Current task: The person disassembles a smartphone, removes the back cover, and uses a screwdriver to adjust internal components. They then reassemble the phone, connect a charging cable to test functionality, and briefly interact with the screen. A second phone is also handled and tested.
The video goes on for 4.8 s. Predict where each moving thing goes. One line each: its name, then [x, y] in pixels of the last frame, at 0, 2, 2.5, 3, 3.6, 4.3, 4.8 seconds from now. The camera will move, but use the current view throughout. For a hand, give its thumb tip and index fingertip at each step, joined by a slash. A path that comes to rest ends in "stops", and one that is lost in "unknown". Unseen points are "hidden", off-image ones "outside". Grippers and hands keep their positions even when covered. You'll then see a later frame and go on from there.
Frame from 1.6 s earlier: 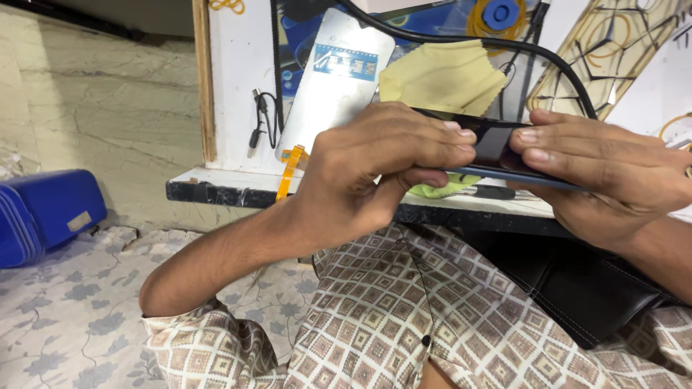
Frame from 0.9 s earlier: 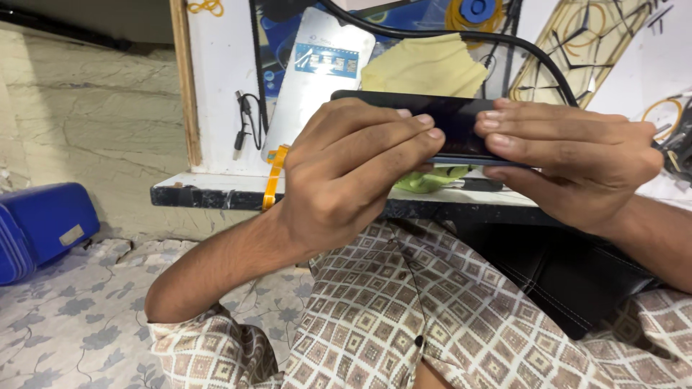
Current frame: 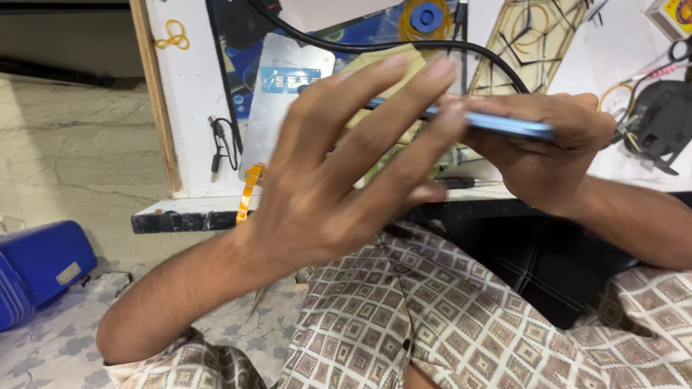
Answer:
blue smartphone with colorful wallpaper: [430, 111] [398, 121] [373, 85] stops
dark smartphone with black screen: hidden hidden outside [491, 19] [452, 130] hidden hidden
right hand: [473, 130]/[483, 112] [429, 128]/[434, 91] [533, 11]/outside [490, 67]/outside [495, 164]/[484, 68] [518, 124]/[541, 24] [528, 119]/[556, 20]

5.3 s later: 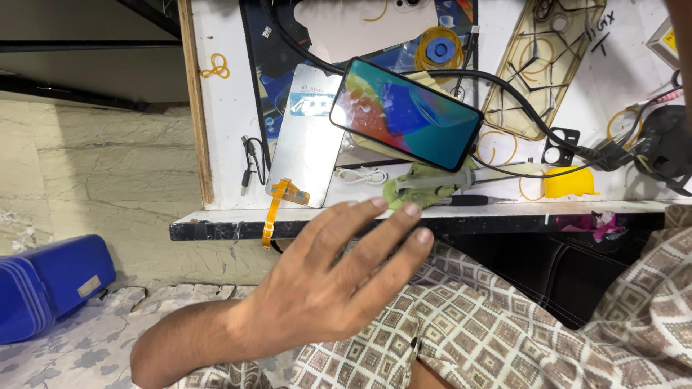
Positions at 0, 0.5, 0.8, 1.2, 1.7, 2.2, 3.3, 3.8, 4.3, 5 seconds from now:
blue smartphone with colorful wallpaper: [407, 115] [407, 115] [407, 115] [419, 96] [426, 96] [458, 89] [443, 125] [426, 120] [401, 129] [402, 130]
left hand: [399, 268]/[422, 234] [372, 298]/[385, 275] [353, 263]/[364, 241] [356, 263]/[364, 243] [357, 265]/[365, 247] [356, 265]/[366, 247] [399, 189]/[362, 103] [388, 174]/[369, 120] [360, 147]/[352, 101] [348, 161]/[344, 93]
right hand: [571, 159]/[608, 69] [564, 158]/[606, 70] [513, 165]/[542, 75] [429, 157]/[443, 60] [434, 150]/[449, 55] [458, 156]/[480, 48] [457, 166]/[498, 85] [437, 184]/[466, 79] [452, 207]/[421, 128] [440, 190]/[420, 117]

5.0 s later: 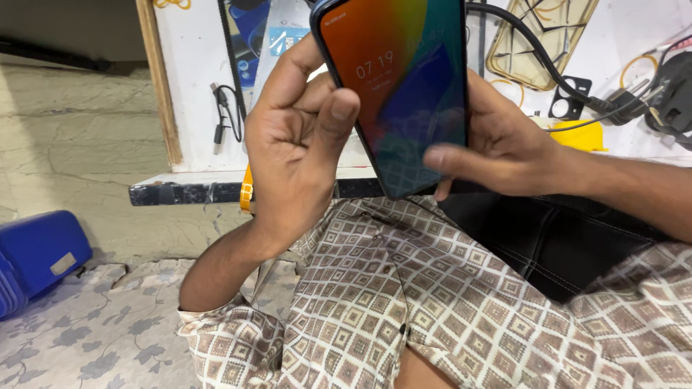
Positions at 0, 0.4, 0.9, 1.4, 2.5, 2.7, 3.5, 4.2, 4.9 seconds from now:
blue smartphone with colorful wallpaper: [402, 84] [416, 70] [442, 72] [436, 79] [435, 83] [436, 83] [438, 80] [438, 92] [431, 102]
left hand: [348, 113]/[338, 39] [324, 161]/[339, 25] [371, 210]/[371, 69] [359, 194]/[367, 49] [350, 188]/[364, 40] [352, 187]/[366, 40] [410, 107]/[367, 46] [429, 151]/[382, 49] [415, 133]/[378, 41]
right hand: [440, 153]/[417, 75] [441, 150]/[432, 42] [426, 138]/[435, 52] [451, 121]/[440, 59] [440, 159]/[446, 57] [437, 158]/[445, 56] [435, 168]/[441, 77] [466, 90]/[431, 81] [454, 108]/[431, 90]

